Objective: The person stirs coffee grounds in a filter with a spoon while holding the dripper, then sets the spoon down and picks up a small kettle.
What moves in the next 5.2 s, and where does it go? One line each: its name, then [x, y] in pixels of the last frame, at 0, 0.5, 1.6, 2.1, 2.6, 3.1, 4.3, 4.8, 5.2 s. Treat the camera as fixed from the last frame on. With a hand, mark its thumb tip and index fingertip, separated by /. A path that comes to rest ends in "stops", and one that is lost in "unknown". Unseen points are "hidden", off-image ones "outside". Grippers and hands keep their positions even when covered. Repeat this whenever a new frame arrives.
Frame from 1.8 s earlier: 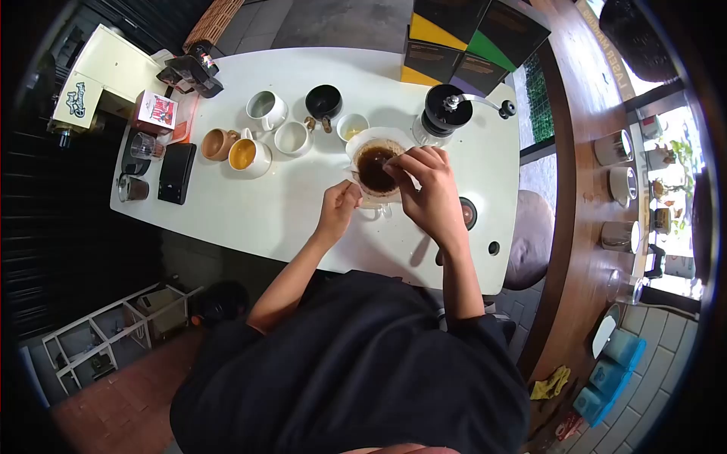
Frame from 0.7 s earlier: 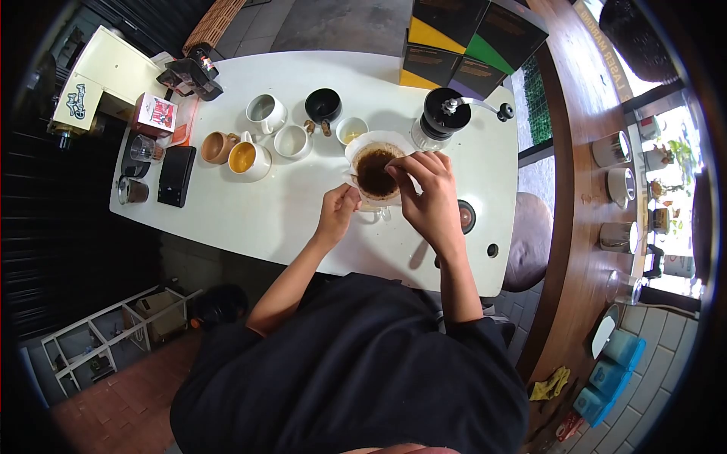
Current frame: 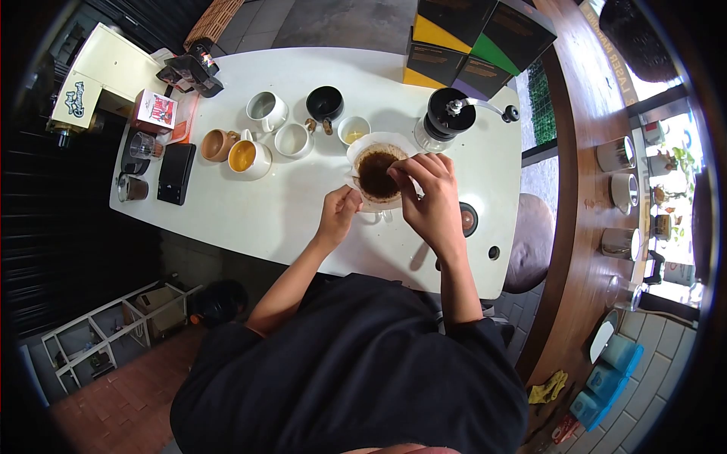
metal spoon: [389, 171] [386, 169] [389, 172] [389, 173] [390, 172] [388, 170] [391, 170] [398, 179] [396, 192]
right hand: [398, 176]/[397, 172] [398, 176]/[397, 171] [400, 178]/[398, 173] [400, 179]/[399, 174] [401, 178]/[399, 173] [403, 177]/[400, 172] [399, 173]/[400, 171] [409, 178]/[416, 171] [406, 197]/[411, 192]

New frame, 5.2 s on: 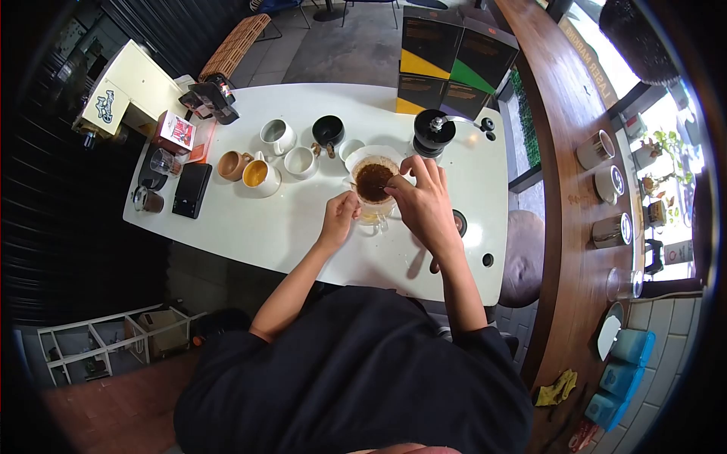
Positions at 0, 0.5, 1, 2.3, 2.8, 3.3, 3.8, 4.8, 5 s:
metal spoon: [385, 187] [377, 175] [376, 180] [379, 174] stops
right hand: [393, 191]/[398, 188] [383, 182]/[388, 178] [380, 186]/[385, 180] [384, 178]/[388, 173] [378, 179]/[385, 175] [380, 180]/[385, 172] stops

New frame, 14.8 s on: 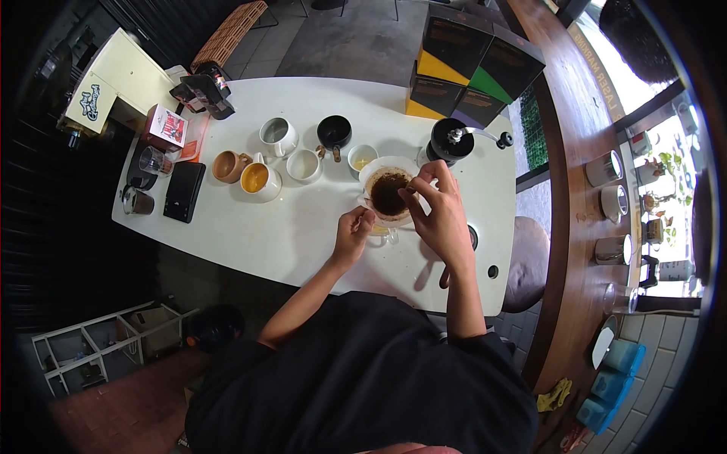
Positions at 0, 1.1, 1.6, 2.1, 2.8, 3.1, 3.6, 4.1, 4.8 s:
metal spoon: [402, 188] [399, 189] [401, 188] [414, 185] [425, 179] [426, 180] [414, 188] [420, 181] [418, 181]
right hand: [406, 195]/[411, 189] [402, 195]/[408, 190] [403, 195]/[410, 189] [417, 183]/[424, 181] [447, 165]/[451, 169] [441, 177]/[447, 176] [419, 184]/[425, 184] [445, 167]/[442, 174] [426, 185]/[429, 179]

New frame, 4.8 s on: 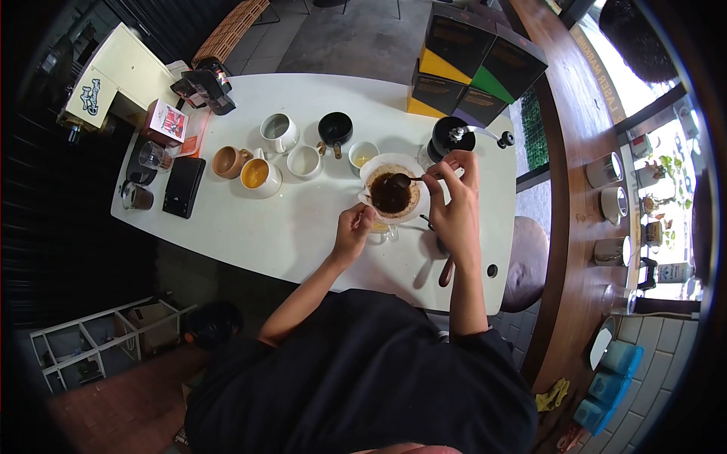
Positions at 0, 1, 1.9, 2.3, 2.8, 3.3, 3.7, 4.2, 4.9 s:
metal spoon: [419, 178] [428, 173] [414, 184] [410, 184] stops
right hand: [427, 182]/[431, 176] [451, 159]/[449, 164] [425, 186]/[428, 181] [415, 190]/[416, 183] [412, 189]/[415, 183] [410, 190]/[414, 185] [412, 190]/[414, 184] [412, 190]/[415, 184] [415, 195]/[416, 187]

